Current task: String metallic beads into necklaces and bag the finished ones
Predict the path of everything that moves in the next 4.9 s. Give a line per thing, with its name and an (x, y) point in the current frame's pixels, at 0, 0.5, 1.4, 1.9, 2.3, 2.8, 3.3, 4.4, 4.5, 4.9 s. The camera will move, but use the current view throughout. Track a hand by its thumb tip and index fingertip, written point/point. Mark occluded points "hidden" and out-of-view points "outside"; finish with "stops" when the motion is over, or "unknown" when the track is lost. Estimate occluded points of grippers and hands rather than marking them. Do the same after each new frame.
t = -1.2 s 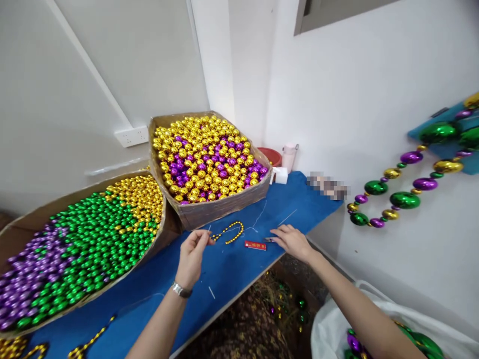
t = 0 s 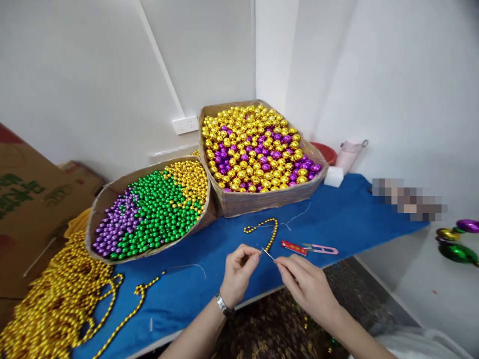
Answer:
long beading needle: (270, 256) (271, 256) (269, 258) (268, 256) (268, 256) (267, 259) (271, 260) (251, 110) (251, 177) (218, 227)
short gold bead strand with thread: (272, 221) (272, 220) (272, 220) (271, 221) (272, 220) (272, 220) (271, 221) (282, 222) (276, 224) (276, 224)
left hand: (258, 254)/(261, 256) (258, 254)/(261, 256) (259, 254)/(262, 256) (259, 253)/(261, 254) (259, 255)/(261, 257) (259, 254)/(262, 253) (259, 238)/(257, 241) (233, 234)/(233, 234) (214, 227)/(219, 228) (183, 218)/(188, 219)
right hand: (282, 267)/(274, 265) (281, 266)/(274, 265) (280, 268)/(273, 266) (279, 265)/(272, 264) (280, 265)/(273, 263) (277, 267)/(271, 266) (269, 256)/(261, 249) (248, 155)/(241, 152) (250, 195)/(243, 194) (234, 242)/(226, 240)

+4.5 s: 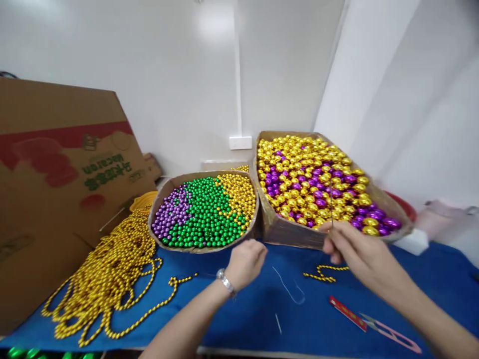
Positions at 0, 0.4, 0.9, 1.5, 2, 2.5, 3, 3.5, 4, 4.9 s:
long beading needle: (332, 212) (271, 250) (258, 255) (265, 256) (282, 252) (277, 244) (261, 253) (260, 255) (259, 256) (256, 260)
small green bead: hidden hidden (240, 233) (253, 244) (292, 264) (287, 262) (271, 266) (270, 267) (270, 268) (262, 268)
medium gold bead: hidden hidden hidden hidden hidden (265, 210) (247, 226) (243, 229) (240, 232) (243, 243)
left hand: (263, 248)/(266, 251) (228, 226)/(232, 228) (238, 231)/(240, 229) (252, 238)/(256, 237) (295, 216)/(298, 216) (263, 205)/(262, 205) (244, 220)/(245, 219) (240, 223)/(240, 225) (236, 224)/(238, 229) (243, 242)/(242, 236)
right hand: (329, 232)/(315, 227) (287, 273)/(277, 267) (279, 276)/(269, 269) (284, 274)/(273, 267) (299, 273)/(289, 264) (292, 272)/(285, 265) (277, 275)/(269, 270) (277, 277)/(270, 270) (279, 277)/(272, 269) (269, 277)/(261, 272)

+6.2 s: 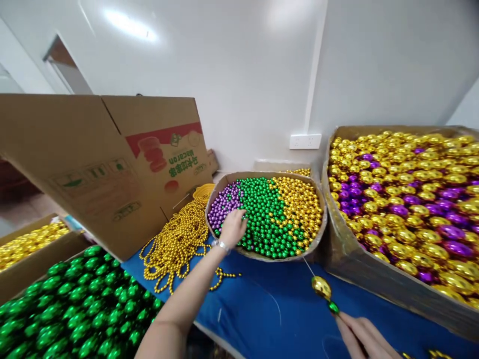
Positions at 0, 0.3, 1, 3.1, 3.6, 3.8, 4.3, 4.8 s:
long beading needle: (304, 275) (300, 272) (295, 275) hidden hidden hidden (265, 296) (271, 303)
large green bead: hidden hidden hidden hidden hidden (125, 296) (235, 274) (242, 279)
left hand: (248, 223)/(250, 217) (232, 213)/(235, 214) (282, 252)/(286, 252) (129, 313)/(124, 309) (136, 320)/(130, 314) (137, 292)/(135, 284) (226, 261)/(241, 259) (235, 266)/(249, 265)

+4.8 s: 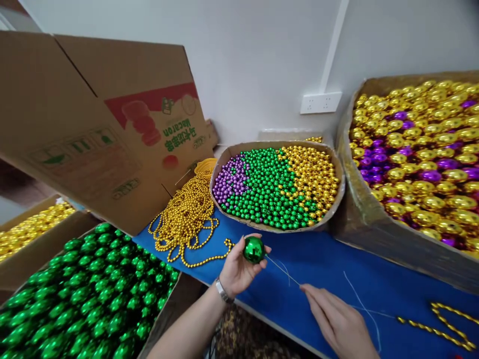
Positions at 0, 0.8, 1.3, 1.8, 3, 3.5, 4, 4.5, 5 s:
long beading needle: (283, 270) (298, 277) (324, 279) hidden (309, 245) (314, 241) (338, 274) (343, 258) hidden
short gold bead strand with thread: (438, 312) (438, 312) (438, 312) (438, 312) (438, 312) (438, 312) (438, 312) (438, 312) (382, 290)
medium gold bead: hidden hidden (323, 302) hidden (328, 297) (335, 301) (329, 300) (339, 300) hidden
small purple bead: hidden (315, 305) (324, 308) hidden (345, 312) (359, 320) (351, 319) hidden hidden
large green bead: (254, 250) (278, 259) (312, 263) hidden (326, 262) (333, 262) (323, 265) (337, 283) (338, 254)
small gold bead: hidden hidden hidden hidden (292, 229) (291, 228) (305, 254) (323, 261) (350, 271)
left hand: (246, 239)/(260, 238) (287, 271)/(287, 245) (321, 286)/(321, 243) (291, 193)/(294, 195) (308, 222)/(312, 221) (309, 223)/(312, 222) (323, 250)/(321, 247) (344, 247)/(344, 245) (341, 269)/(360, 257)
right hand: (312, 299)/(300, 286) (318, 293)/(305, 283) (337, 290)/(323, 282) unknown

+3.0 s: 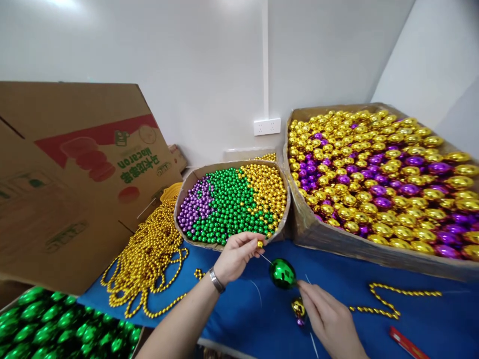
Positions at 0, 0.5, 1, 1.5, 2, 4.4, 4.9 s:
long beading needle: (268, 260) (271, 255) (295, 283) (288, 268) hidden hidden hidden
short gold bead strand with thread: (378, 291) (378, 291) (378, 291) (378, 291) (335, 286) (372, 268) (372, 268)
small green bead: hidden hidden hidden hidden (310, 268) (303, 252) (303, 252)
medium gold bead: (299, 308) (304, 311) (301, 310) (306, 309) hidden (297, 250) (297, 250)
small purple bead: (301, 322) (311, 326) (309, 326) hidden hidden hidden hidden
large green bead: (283, 273) (288, 272) (283, 276) (290, 293) (296, 261) hidden (287, 258)
small gold bead: (260, 244) (259, 244) (274, 268) (287, 271) (304, 276) hidden (299, 278)
left hand: (258, 240)/(263, 237) (258, 241)/(263, 239) (275, 264)/(274, 261) (284, 259)/(286, 255) (301, 276)/(312, 260) (377, 203)/(378, 198) (299, 193)/(306, 183)
right hand: (305, 294)/(295, 283) (309, 296)/(299, 285) (301, 285)/(292, 281) (297, 275)/(288, 277) (371, 282)/(348, 275) unknown

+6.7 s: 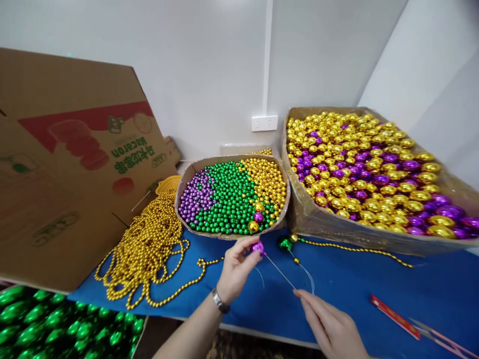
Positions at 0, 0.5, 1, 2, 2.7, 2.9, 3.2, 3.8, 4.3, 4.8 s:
long beading needle: (280, 271) (281, 284) (270, 261) (269, 251) (267, 255) (268, 260) (270, 263) (268, 266) (269, 269) (269, 270)
medium purple bead: (258, 248) (269, 273) (285, 279) (287, 274) (286, 276) (284, 278) (286, 279) (284, 281) stops
medium gold bead: (253, 226) (253, 226) (253, 226) (253, 226) (254, 241) (258, 247) (263, 256) (258, 257) stops
small green bead: hidden hidden hidden (275, 258) (275, 265) (274, 266) (274, 268) (273, 271) stops
left hand: (260, 253)/(259, 239) (274, 284)/(265, 253) (235, 222)/(238, 221) (260, 232)/(258, 218) (251, 235)/(259, 230) (258, 243)/(262, 234) (266, 261)/(266, 244) (261, 259)/(260, 245) (264, 268)/(262, 248) (265, 270)/(261, 249)
right hand: (306, 308)/(292, 292) (297, 303)/(285, 292) (300, 300)/(290, 289) (305, 297)/(293, 285) (302, 298)/(291, 286) (301, 298)/(290, 286) (301, 293)/(292, 286) (297, 297)/(292, 290) (298, 298)/(292, 290) (300, 301)/(293, 290)

